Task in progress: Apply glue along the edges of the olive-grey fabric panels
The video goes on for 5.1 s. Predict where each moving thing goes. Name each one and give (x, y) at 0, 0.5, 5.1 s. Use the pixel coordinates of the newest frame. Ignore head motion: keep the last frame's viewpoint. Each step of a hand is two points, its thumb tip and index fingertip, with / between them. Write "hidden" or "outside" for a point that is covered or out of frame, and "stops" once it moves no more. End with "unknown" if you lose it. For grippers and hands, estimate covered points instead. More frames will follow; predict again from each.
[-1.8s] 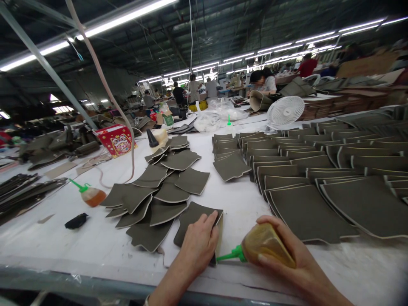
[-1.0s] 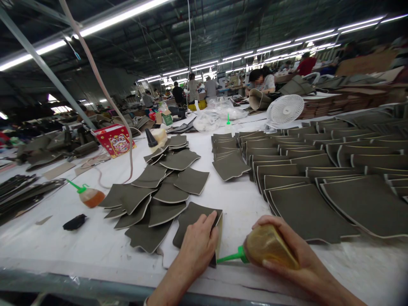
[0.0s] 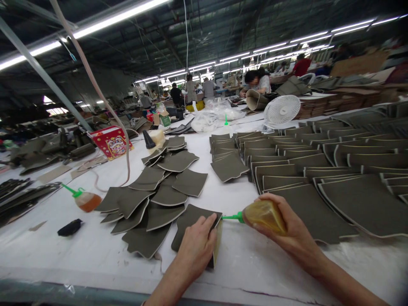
olive-grey fabric panel: (196, 231) (195, 231) (236, 176)
left hand: (213, 228)/(217, 215) (212, 228)/(218, 216) (202, 187)/(199, 172)

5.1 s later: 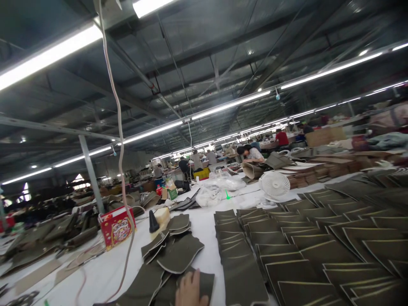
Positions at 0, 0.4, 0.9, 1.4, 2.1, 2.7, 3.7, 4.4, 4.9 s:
olive-grey fabric panel: (193, 288) outside outside outside outside outside outside stops

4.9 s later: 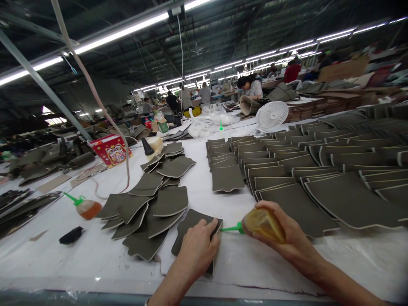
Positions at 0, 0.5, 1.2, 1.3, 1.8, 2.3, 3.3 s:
amber glue squeeze bottle with green nozzle: (261, 225) (261, 242) (264, 247) (263, 257) (263, 244) (259, 222) (261, 231)
right hand: (254, 229)/(255, 208) (255, 246)/(254, 220) (259, 258)/(258, 230) (259, 261)/(257, 231) (258, 254)/(258, 226) (252, 229)/(255, 207) (255, 237)/(257, 215)

